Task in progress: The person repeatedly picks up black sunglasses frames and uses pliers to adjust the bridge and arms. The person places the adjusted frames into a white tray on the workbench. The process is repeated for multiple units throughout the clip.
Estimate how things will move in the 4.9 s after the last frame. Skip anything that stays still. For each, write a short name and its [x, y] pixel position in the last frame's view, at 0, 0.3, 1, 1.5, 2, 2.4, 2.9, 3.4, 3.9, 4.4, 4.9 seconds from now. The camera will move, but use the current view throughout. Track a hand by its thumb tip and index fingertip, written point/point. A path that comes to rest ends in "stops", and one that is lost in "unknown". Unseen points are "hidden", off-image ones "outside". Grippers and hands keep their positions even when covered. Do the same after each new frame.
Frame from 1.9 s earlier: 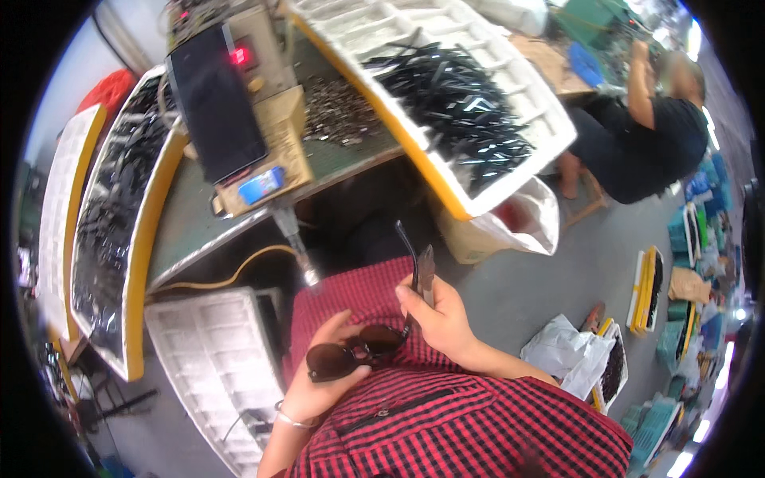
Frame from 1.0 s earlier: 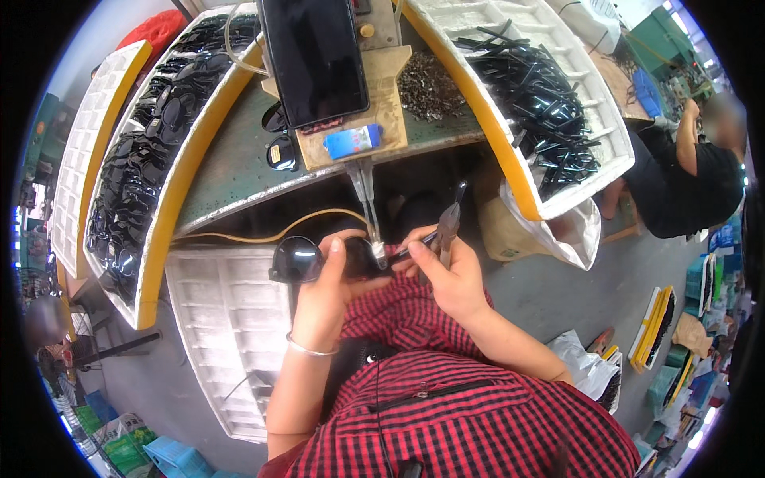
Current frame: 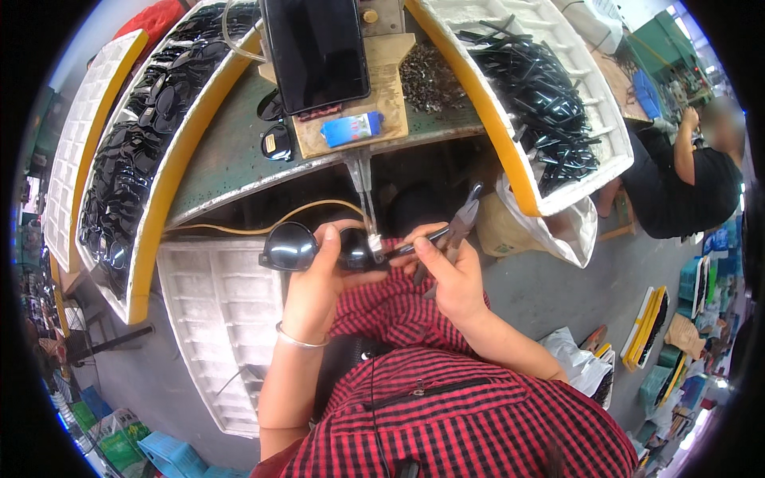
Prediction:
metal cutting pliers: [458, 229] [460, 233] [451, 233] [528, 235] [578, 186] [537, 230] [474, 290] [576, 211] [591, 109] [475, 49] [481, 86]
black sunglasses: [320, 249] [321, 250] [324, 256] [321, 277] [369, 250] [395, 217] [383, 227] [347, 237] [203, 267] [218, 201] [354, 215]
black temple arm: [435, 235] [437, 237] [430, 243] [491, 240] [540, 206] [478, 198] [434, 151] [286, 174] [192, 201] [225, 169] [403, 146]
left hand: [329, 224]/[360, 225] [328, 224]/[359, 225] [328, 238]/[358, 238] [313, 246]/[363, 214] [409, 230]/[417, 216] [471, 256]/[455, 237] [440, 245]/[422, 223] [399, 237]/[377, 200] [226, 247]/[212, 230] [240, 186]/[238, 190] [414, 233]/[400, 223]
right hand: [422, 241]/[411, 237] [424, 240]/[413, 236] [419, 249]/[411, 246] [489, 241]/[466, 237] [551, 203]/[528, 203] [501, 260]/[509, 227] [497, 296]/[490, 260] [561, 220]/[571, 188] [585, 112]/[594, 101] [502, 66]/[505, 61] [451, 96]/[434, 109]

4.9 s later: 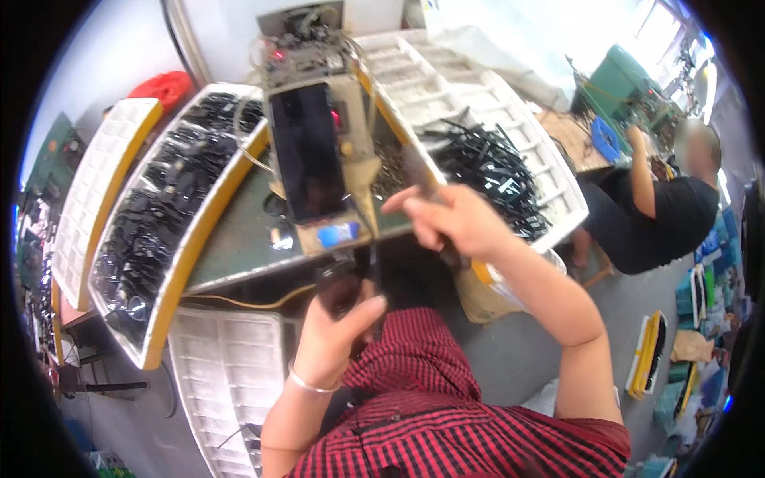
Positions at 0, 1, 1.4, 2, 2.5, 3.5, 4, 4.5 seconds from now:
metal cutting pliers: [428, 191] [487, 317] [432, 356] [434, 355] [422, 353] [529, 182] [529, 256] [476, 326]
black sunglasses: [341, 293] [383, 371] [387, 371] [389, 372] [395, 387] [288, 343] [265, 201] [268, 220]
black temple arm: [372, 245] [466, 349] [428, 380] [430, 376] hidden hidden hidden hidden
left hand: [381, 304]/[373, 297] [355, 335]/[391, 331] [356, 334]/[395, 329] [353, 336]/[396, 330] [372, 348]/[409, 360] [257, 326]/[292, 318] [268, 190]/[246, 203] [180, 388]/[173, 389]
right hand: [405, 203]/[395, 212] [476, 328]/[462, 319] [432, 382]/[421, 360] [431, 378]/[420, 357] [438, 366]/[425, 339] [527, 198]/[532, 169] [517, 272]/[527, 241] [463, 347]/[462, 315]

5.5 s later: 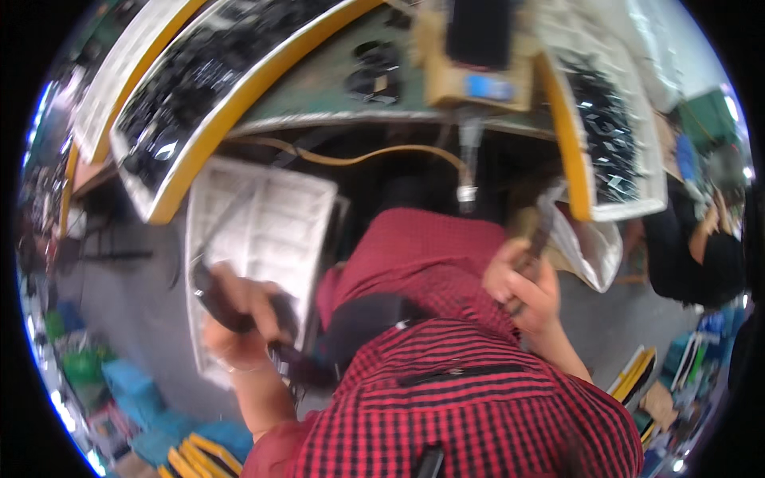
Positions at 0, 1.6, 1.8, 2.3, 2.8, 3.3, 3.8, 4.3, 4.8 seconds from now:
metal cutting pliers: [537, 245] [529, 195] [531, 196] [532, 195] [531, 197] [539, 219] [559, 186] [511, 266] [507, 268]
black sunglasses: [239, 305] [419, 181] [419, 183] [420, 181] [418, 183] [407, 232] [483, 207] [451, 177] [459, 176]
black temple arm: [227, 215] [519, 214] [521, 216] [521, 215] [521, 215] [521, 242] [544, 232] [464, 149] [467, 148]
left hand: [238, 309]/[257, 292] [426, 170]/[444, 182] [425, 170]/[444, 183] [425, 168]/[445, 181] [426, 172]/[444, 183] [406, 208]/[445, 216] [508, 236]/[503, 235] [493, 215]/[475, 203] [493, 209]/[472, 188]
right hand: [509, 282]/[504, 246] [504, 203]/[495, 209] [506, 205]/[496, 209] [506, 205]/[497, 208] [505, 207]/[495, 209] [524, 232]/[509, 234] [549, 227]/[533, 230] [515, 278]/[524, 238] [519, 281]/[523, 248]

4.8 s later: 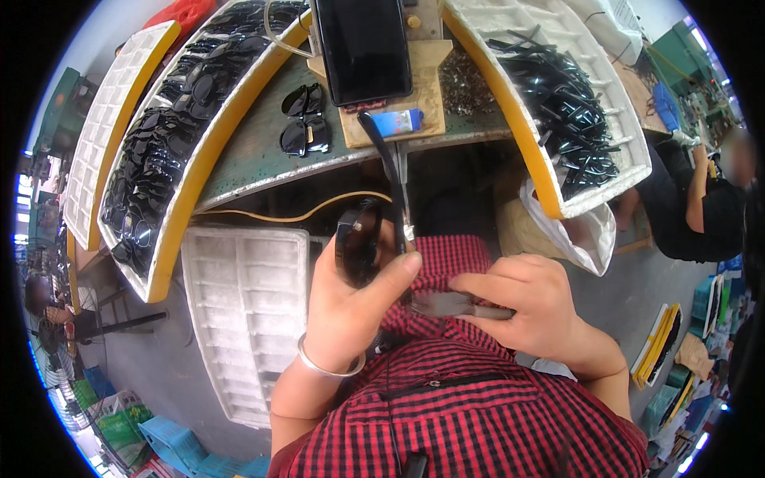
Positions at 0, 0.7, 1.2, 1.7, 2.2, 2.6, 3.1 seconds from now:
metal cutting pliers: [454, 305] [520, 82] [612, 110] [548, 263] [527, 264] [514, 266] [492, 285]
black sunglasses: [359, 244] [381, 278] [367, 295] [427, 302] [429, 303] [429, 302] [432, 313]
black temple arm: [396, 185] [402, 223] hidden hidden hidden hidden hidden
left hand: [417, 257]/[393, 239] [427, 292]/[417, 275] [329, 258]/[402, 266] [397, 256]/[441, 254] [401, 258]/[443, 252] [399, 259]/[444, 256] [411, 268]/[453, 277]
right hand: [473, 313]/[467, 282] [503, 100]/[504, 98] [595, 106]/[594, 108] [526, 277]/[532, 251] [506, 280]/[510, 249] [495, 283]/[498, 249] [484, 294]/[485, 259]

